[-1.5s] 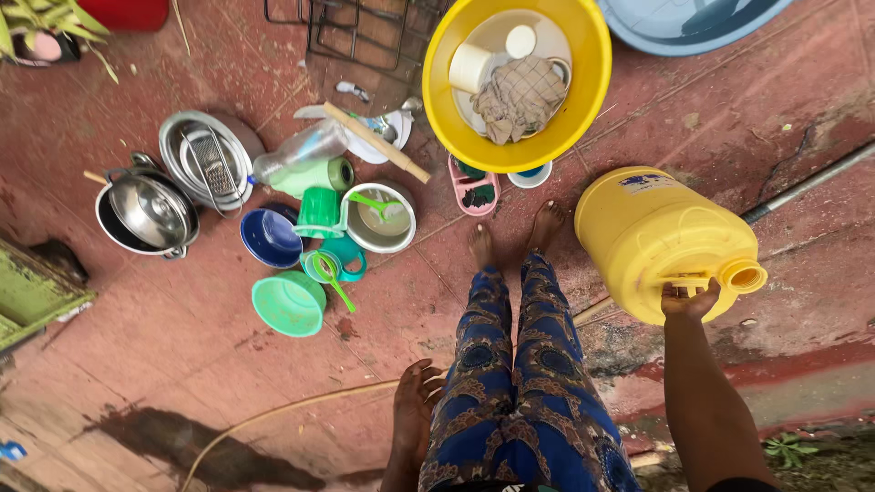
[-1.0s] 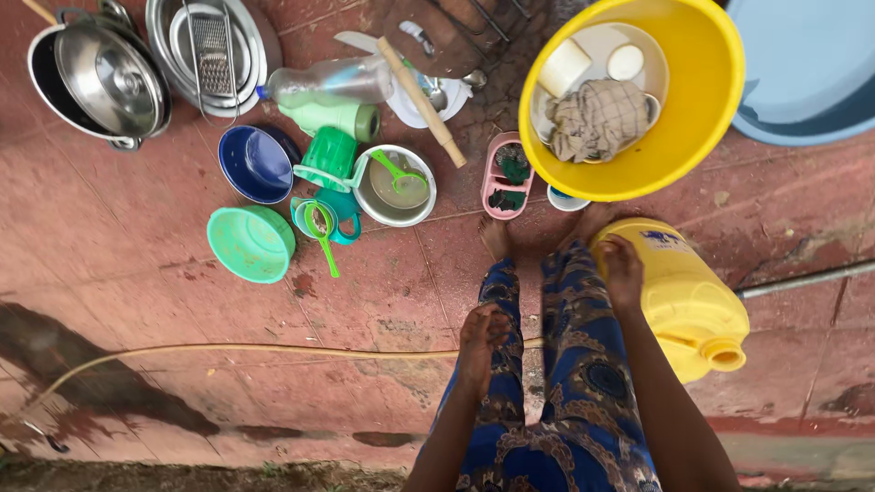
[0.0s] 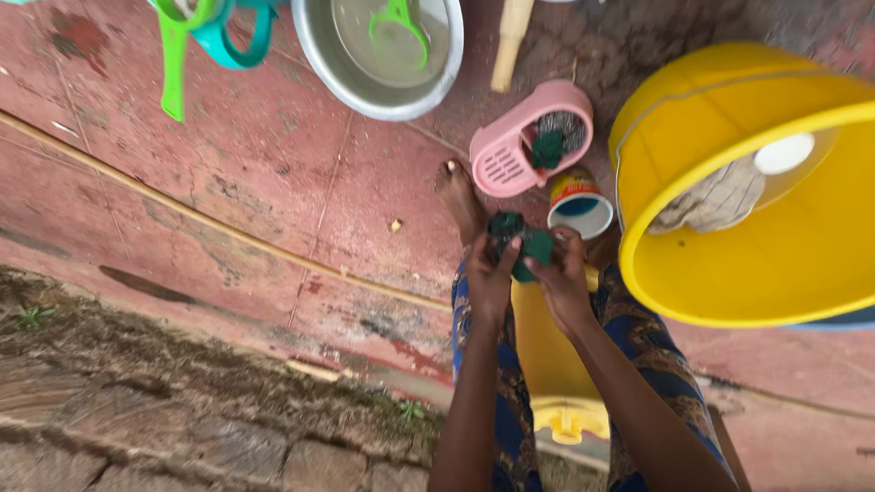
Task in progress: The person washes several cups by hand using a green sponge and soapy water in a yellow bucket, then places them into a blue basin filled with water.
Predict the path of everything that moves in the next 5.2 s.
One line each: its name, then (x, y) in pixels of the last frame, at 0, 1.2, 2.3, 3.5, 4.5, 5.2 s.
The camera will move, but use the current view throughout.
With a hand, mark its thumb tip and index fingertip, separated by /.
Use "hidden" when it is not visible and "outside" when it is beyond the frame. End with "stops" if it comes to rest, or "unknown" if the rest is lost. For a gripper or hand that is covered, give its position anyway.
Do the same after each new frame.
green sponge with dark scouring pad: (520, 245) (760, 330) (744, 304) hidden outside outside
left hand: (518, 241)/(512, 231) (714, 346)/(683, 283) (672, 313)/(644, 238) (534, 175)/(555, 142) (456, 163)/(485, 128) (450, 170)/(481, 128)
right hand: (533, 264)/(551, 236) (811, 345)/(860, 341) (774, 316)/(774, 274) (703, 95)/(729, 64) outside outside

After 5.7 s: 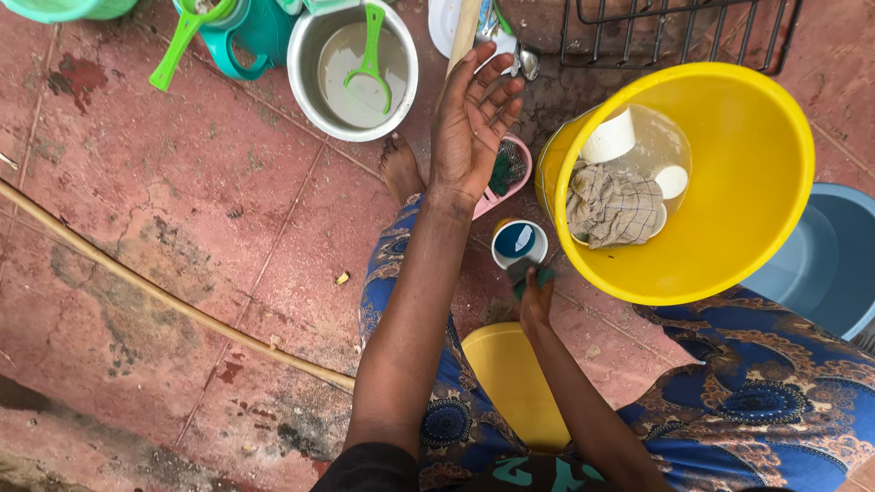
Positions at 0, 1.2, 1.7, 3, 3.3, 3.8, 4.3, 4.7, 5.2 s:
green sponge with dark scouring pad: (528, 275) hidden (527, 317) (735, 203) (716, 201) (719, 203) (789, 192) (790, 182) (697, 183)
white mug: (608, 135) (608, 135) (608, 135) (639, 148) (679, 162) (751, 203) (708, 166) (637, 139) (710, 176)
left hand: (466, 66)/(490, 49) (570, 149)/(550, 154) (564, 142)/(538, 141) (597, 136)/(604, 125) (612, 139)/(602, 106) (658, 158)/(643, 95) (647, 172)/(631, 99) (619, 137)/(590, 108) (631, 132)/(637, 111)
right hand: (529, 262)/(540, 257) (520, 270)/(509, 262) (532, 321)/(524, 298) (747, 218)/(754, 186) (727, 214)/(744, 186) (733, 218)/(752, 188) (800, 212)/(822, 174) (802, 201)/(820, 168) (690, 197)/(694, 171)

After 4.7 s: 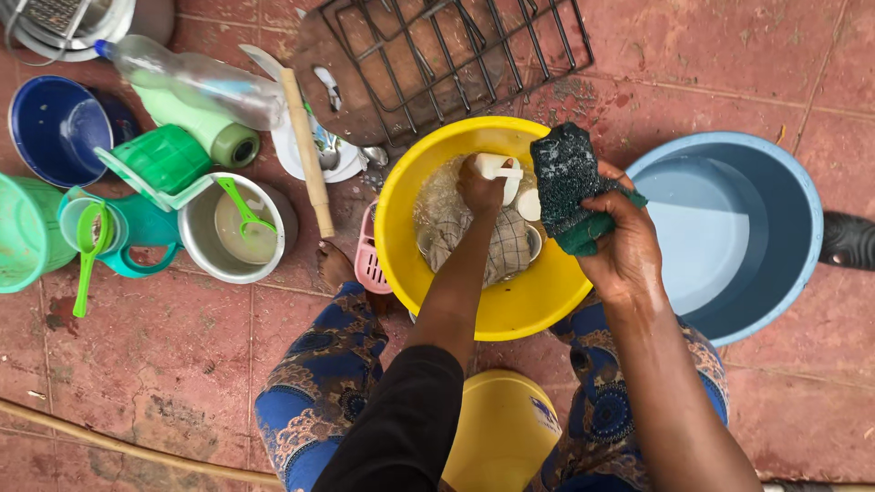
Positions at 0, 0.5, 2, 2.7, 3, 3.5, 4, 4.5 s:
green sponge with dark scouring pad: (573, 189) (504, 219) (425, 258) (443, 230) (443, 230) (435, 269) (459, 255) (505, 253)
white mug: (498, 175) (475, 211) (428, 202) (436, 205) (419, 220) (421, 242) (415, 247) (443, 248)
left hand: (510, 165)/(472, 154) (444, 195)/(458, 168) (400, 181)/(427, 172) (427, 195)/(429, 167) (417, 203)/(421, 165) (396, 219)/(433, 181) (414, 230)/(413, 195) (368, 217)/(420, 197)
right hand: (588, 202)/(592, 166) (503, 234)/(498, 210) (435, 285)/(411, 244) (433, 220)/(439, 220) (470, 189)/(446, 222) (415, 262)/(428, 223) (443, 243)/(448, 223) (500, 204)/(471, 197)

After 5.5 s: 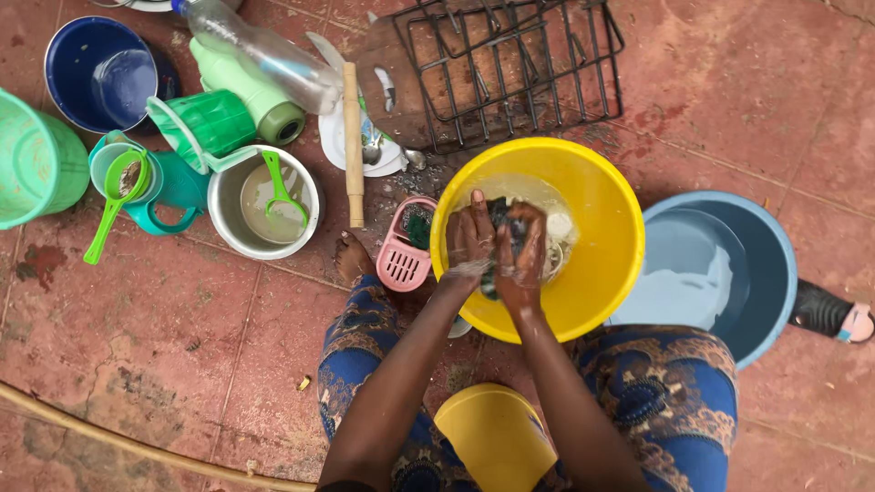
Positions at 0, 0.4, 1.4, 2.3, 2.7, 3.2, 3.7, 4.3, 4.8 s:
green sponge with dark scouring pad: (502, 239) (536, 267) (510, 305) (558, 246) (530, 312) (576, 225) (615, 249) (604, 246) (611, 239)
white mug: (519, 244) (520, 250) (522, 239) (498, 234) (516, 272) (489, 226) stops
left hand: (485, 213)/(479, 198) (503, 238)/(515, 248) (500, 235)/(514, 244) (501, 224)/(500, 211) (504, 242)/(511, 261) (473, 211)/(474, 208) (479, 227)/(479, 233) (491, 230)/(500, 231) (489, 236)/(490, 236)
right hand: (512, 227)/(523, 210) (558, 240)/(558, 225) (508, 256)/(501, 225) (586, 221)/(561, 214) (546, 264)/(528, 244) (609, 205)/(584, 199) (651, 217)/(630, 213) (641, 211)/(620, 209) (642, 205)/(620, 203)

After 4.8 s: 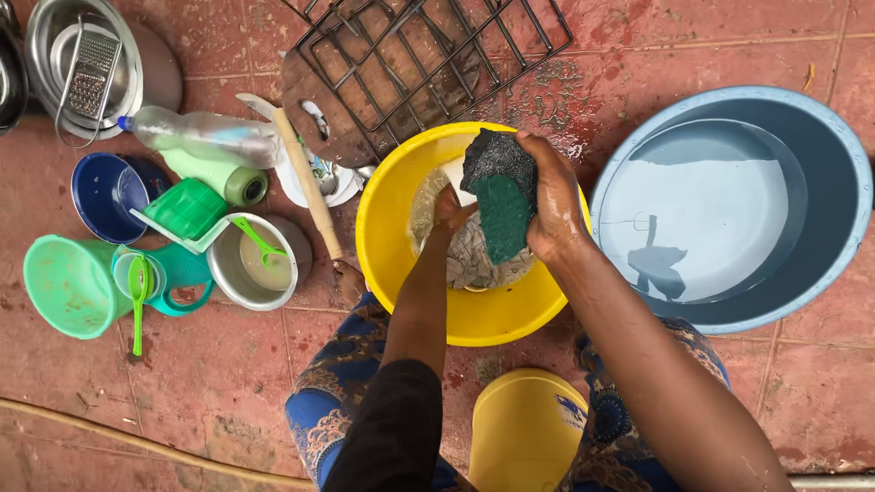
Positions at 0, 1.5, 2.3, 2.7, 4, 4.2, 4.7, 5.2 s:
green sponge with dark scouring pad: (500, 193) (536, 192) (525, 163) (604, 149) (591, 145) (591, 147) (580, 149) (578, 150)
white mug: (459, 180) (438, 229) (537, 243) (742, 204) stops
beige checked cloth: (479, 260) (479, 260) (479, 260) (479, 260) (449, 192) (472, 179) (482, 200) (482, 200)
left hand: (468, 187)/(474, 184) (429, 294)/(451, 272) (554, 305)/(574, 293) (543, 234)/(546, 224) (421, 152)/(423, 155) (477, 178)/(463, 172) (501, 256)/(499, 228) (508, 260)/(501, 223)
right hand: (519, 137)/(499, 142) (552, 141)/(531, 144) (563, 117)/(526, 112) (653, 103)/(616, 93) (639, 100)/(600, 91) (640, 105)/(599, 99) (628, 106)/(591, 99) (625, 107)/(584, 100)

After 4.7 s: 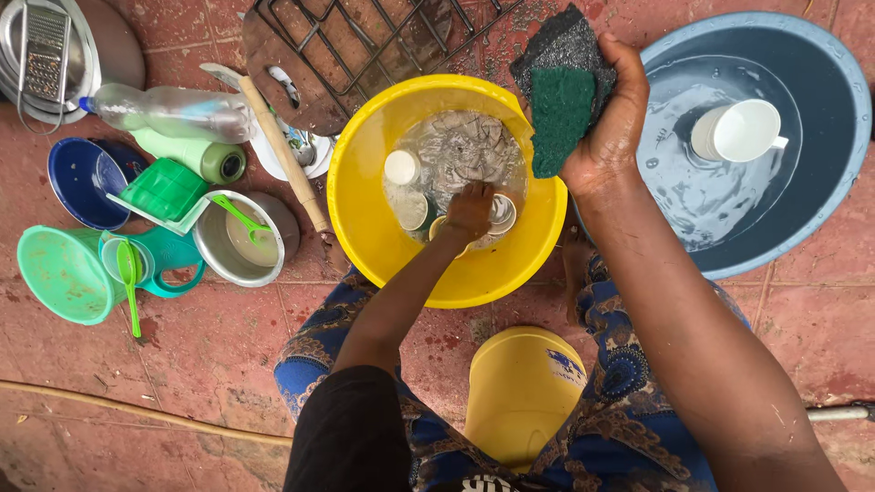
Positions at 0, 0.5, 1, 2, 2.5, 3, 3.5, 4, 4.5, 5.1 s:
green sponge with dark scouring pad: (562, 90) (559, 91) (593, 90) (455, 153) (397, 242) (378, 244) (359, 246) (387, 213) (412, 183) (428, 227)
pink mug: (499, 215) (509, 210) (482, 212) (195, 357) (261, 293) (274, 275) (255, 256) (253, 280) (270, 269) (285, 251)
left hand: (494, 217)/(492, 189) (502, 222)/(495, 184) (473, 199)/(482, 166) (294, 204)/(297, 181) (322, 179)/(358, 144) (334, 168)/(347, 150) (310, 166)/(339, 132) (311, 177)/(343, 141) (320, 169)/(359, 134) (320, 161)/(370, 130)
right hand: (611, 39)/(572, 34) (607, 40)/(565, 34) (642, 37)/(596, 23) (481, 126)/(448, 123) (404, 241)/(391, 216) (367, 182)/(372, 159) (355, 256)/(355, 215) (374, 178)/(381, 178) (394, 147)/(378, 143) (445, 240)/(439, 207)

